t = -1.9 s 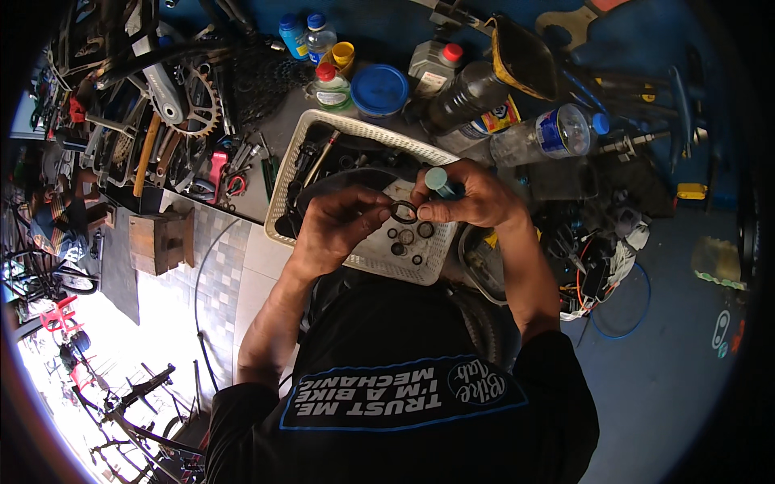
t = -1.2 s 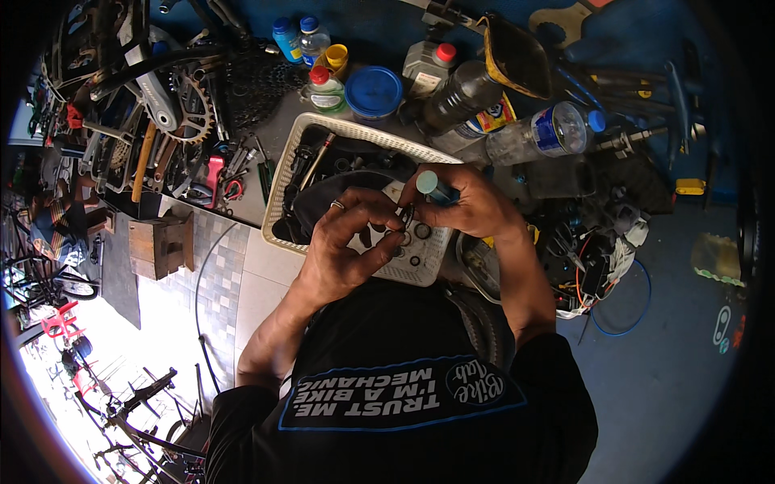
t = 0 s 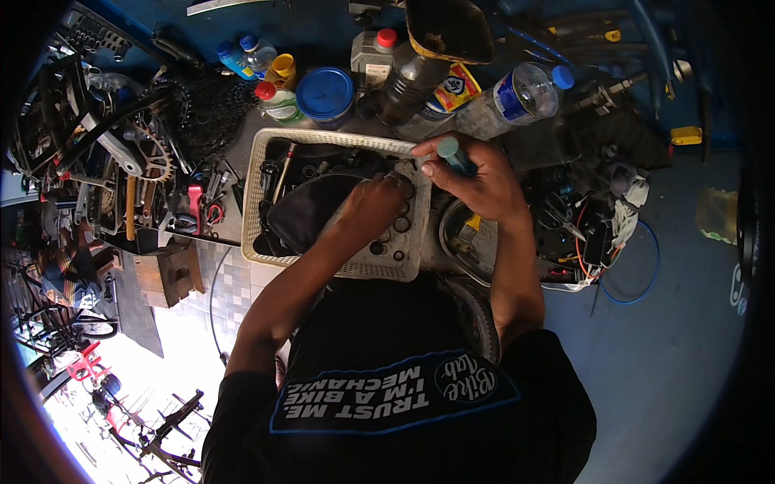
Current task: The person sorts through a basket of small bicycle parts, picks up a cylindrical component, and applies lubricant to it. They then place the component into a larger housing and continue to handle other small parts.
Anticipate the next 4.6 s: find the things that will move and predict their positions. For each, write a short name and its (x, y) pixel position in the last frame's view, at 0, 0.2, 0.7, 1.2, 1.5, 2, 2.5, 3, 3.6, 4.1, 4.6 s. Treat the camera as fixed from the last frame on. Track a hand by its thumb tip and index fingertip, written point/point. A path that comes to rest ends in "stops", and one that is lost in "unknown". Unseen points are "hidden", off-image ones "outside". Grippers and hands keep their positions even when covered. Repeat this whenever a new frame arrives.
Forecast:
black bearing ring: (365, 200) (366, 197) (369, 190) (408, 199) (399, 193) stops
small dark metal ring: (366, 206) (360, 205) (347, 202) (404, 215) stops
teal grease syringe: (454, 155) (450, 156) (450, 150) (450, 155) (454, 157) (454, 155) (454, 156) (349, 219) hidden hidden hidden
black cloth holding small parts: (312, 203) (312, 203) (312, 203) (312, 203) (302, 198) (315, 197) (306, 194) (287, 193) (277, 171) (272, 162) (297, 193)
left hand: (394, 199)/(397, 195) (392, 199)/(399, 193) (348, 200)/(354, 187) (395, 208)/(401, 196) (370, 171)/(374, 159) (312, 154)/(304, 154) (274, 150)/(269, 152) (230, 152)/(229, 155) (231, 150)/(228, 147) (223, 145)/(221, 145) (283, 165)/(285, 157)
right hand: (426, 169)/(418, 153) (423, 168)/(416, 151) (419, 168)/(411, 154) (424, 170)/(415, 155) (426, 170)/(419, 153) (428, 167)/(420, 154) (428, 170)/(421, 154) (355, 228)/(353, 212) (277, 223)/(278, 222) (256, 208)/(257, 206) (338, 230)/(343, 222)

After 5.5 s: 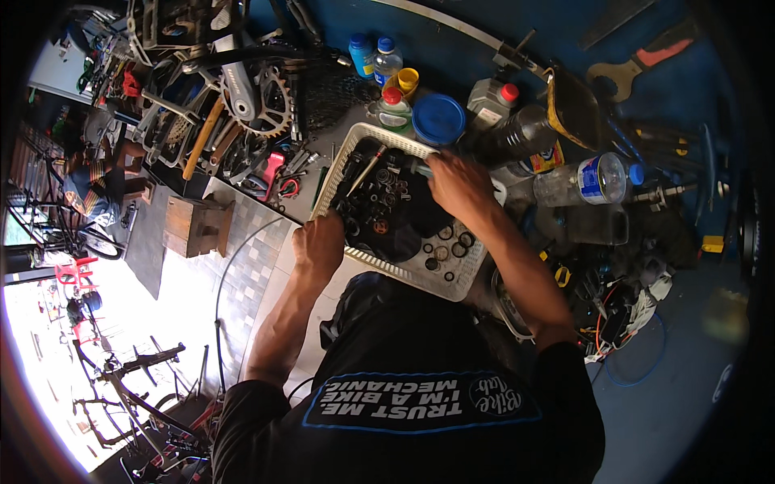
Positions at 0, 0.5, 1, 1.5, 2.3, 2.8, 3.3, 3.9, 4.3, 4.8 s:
teal grease syringe: (424, 172) (403, 169) (418, 208) (429, 204) (445, 196) (375, 145) (390, 148) (454, 178) (476, 185) (461, 163)
black cloth holding small parts: (387, 206) (388, 207) (392, 212) (396, 206) (401, 206) (394, 214) (392, 214) (403, 216) (415, 207) (410, 207)
left hand: (331, 226)/(329, 227) (329, 232)/(330, 230) (356, 229)/(350, 213) (397, 237)/(394, 206) (381, 221)/(382, 208) (338, 230)/(338, 231) (347, 226)/(348, 230) (347, 219)/(345, 202) (409, 256)/(410, 234) (393, 255)/(392, 245)
right hand: (431, 177)/(432, 165) (410, 178)/(414, 160) (431, 217)/(411, 189) (431, 215)/(412, 195) (450, 201)/(452, 182) (382, 149)/(381, 144) (394, 154)/(391, 138) (453, 186)/(453, 169) (472, 190)/(476, 174) (449, 167)/(456, 157)

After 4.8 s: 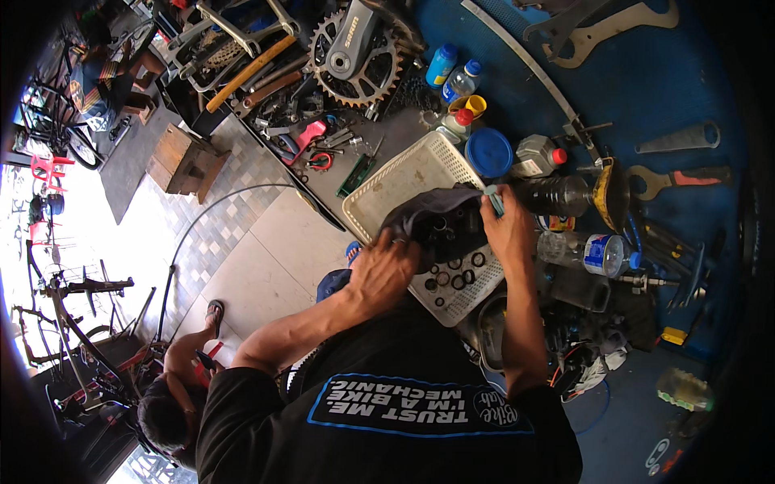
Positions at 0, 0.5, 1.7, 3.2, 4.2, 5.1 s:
teal grease syringe: (495, 200) (426, 157) (492, 254) (445, 274) stops
black cloth holding small parts: (438, 223) (416, 222) (420, 212) (432, 217) stops
left hand: (406, 262)/(408, 252) (375, 224)/(354, 206) (371, 213)/(351, 197) (436, 223)/(443, 200) (432, 182)/(434, 176) (407, 224)/(426, 218)
right hand: (485, 199)/(493, 193) (428, 164)/(431, 149) (485, 252)/(493, 241) (463, 276)/(446, 261) stops

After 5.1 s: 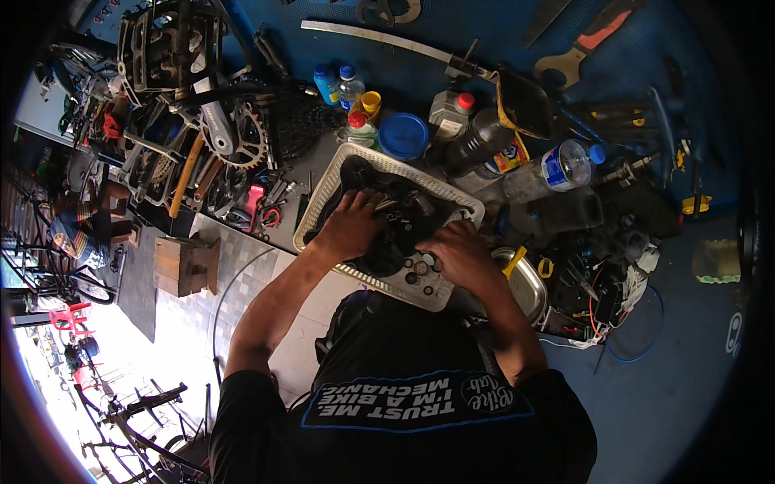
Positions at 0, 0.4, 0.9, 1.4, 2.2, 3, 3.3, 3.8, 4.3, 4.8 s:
teal grease syringe: (427, 259) (430, 258) (424, 256) (424, 249) (424, 238) (430, 230) stops
large round black bearing housing: hidden (354, 195) (347, 202) (351, 223) hidden hidden hidden hidden (383, 256) (383, 256)
left hand: (368, 235)/(383, 222) (350, 203)/(356, 188) (321, 201)/(354, 191) (342, 219)/(360, 203) (405, 238)/(394, 224) (261, 247)/(286, 241) (263, 217)/(254, 215) (273, 249)/(257, 220) (267, 248)/(264, 220) (261, 246)/(262, 219)
right hand: (442, 258)/(420, 248) (444, 258)/(422, 245) (438, 256)/(415, 247) (425, 242)/(413, 230) (442, 254)/(441, 227) (442, 318)/(441, 292) (341, 348)/(337, 325) (306, 351)/(310, 331) (308, 343)/(314, 324) (299, 326)/(306, 310)

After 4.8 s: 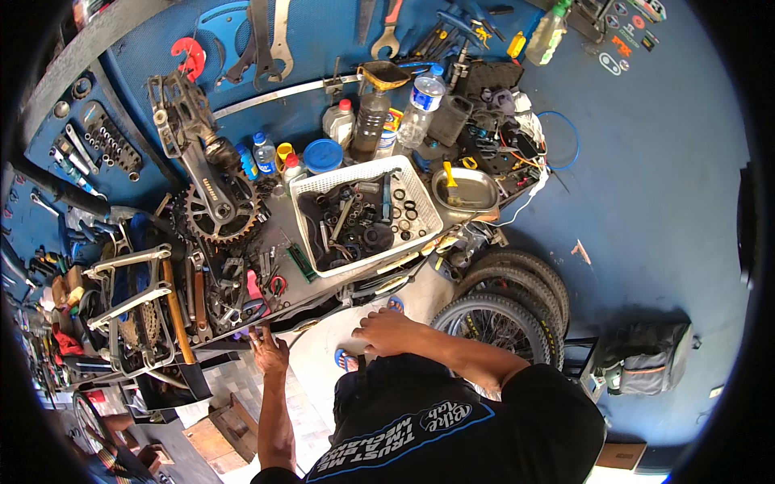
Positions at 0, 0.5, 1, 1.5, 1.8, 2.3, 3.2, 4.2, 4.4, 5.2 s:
purple-grey rag: (500, 102) (500, 102) (500, 102) (500, 102) (500, 102) (500, 102) (500, 111) (498, 83) stops
black smartphone: (526, 144) (526, 144) (526, 144) (526, 144) (526, 144) (526, 144) (510, 148) (526, 130) (532, 136) hidden
dirty olive-grey rag: hidden (483, 117) (483, 117) (483, 117) (483, 117) (483, 117) (462, 112) (480, 115) stops
white charging cable: hidden hidden hidden hidden hidden hidden (533, 144) (502, 134) (501, 136) (521, 129)
black plastic parts drawer: (297, 317) (299, 311) (298, 314) (295, 316) (299, 316) (361, 281) hidden hidden hidden hidden
left hand: (278, 341)/(261, 319) (271, 328)/(263, 317) (279, 342)/(274, 338) (278, 343)/(270, 337) (284, 345)/(274, 340) (434, 266)/(423, 263) (481, 125)/(496, 107) (493, 94)/(497, 89) (488, 102)/(492, 97) (482, 110)/(487, 98)
right hand: (369, 351)/(362, 336) (351, 332)/(341, 317) (342, 322)/(333, 310) (342, 329)/(332, 314) (377, 325)/(371, 313) (504, 192)/(501, 186) (511, 163)/(520, 143) (525, 140)/(531, 129) (511, 137)/(512, 130) (512, 107)/(515, 106)

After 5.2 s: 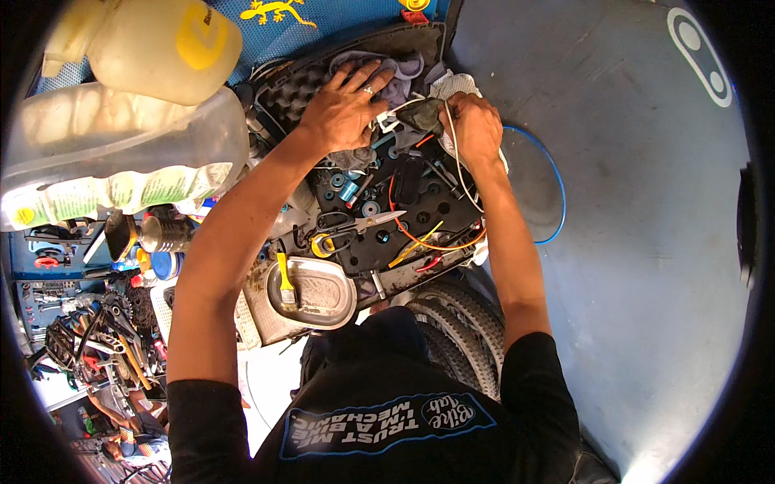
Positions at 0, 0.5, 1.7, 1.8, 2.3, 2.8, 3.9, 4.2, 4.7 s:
purple-grey rag: (385, 75) (395, 69) (396, 87) (395, 87) (386, 109) (334, 141) hidden hidden hidden
white charging cable: (457, 157) (464, 160) (422, 170) (422, 170) (421, 166) (421, 166) hidden hidden hidden
left hand: (365, 132)/(377, 106) (363, 117)/(382, 82) (362, 113)/(363, 106) (361, 113)/(362, 105) (362, 157)/(360, 143) (341, 320)/(340, 294) (212, 362)/(221, 357) (216, 361)/(220, 355) (223, 372)/(228, 366)
right hand: (444, 109)/(453, 103) (461, 105)/(474, 94) (440, 141)/(429, 128) (443, 141)/(433, 125) (483, 149)/(480, 126) (376, 243)/(369, 216) (230, 387)/(226, 380) (237, 392)/(233, 385) (249, 392)/(244, 385)

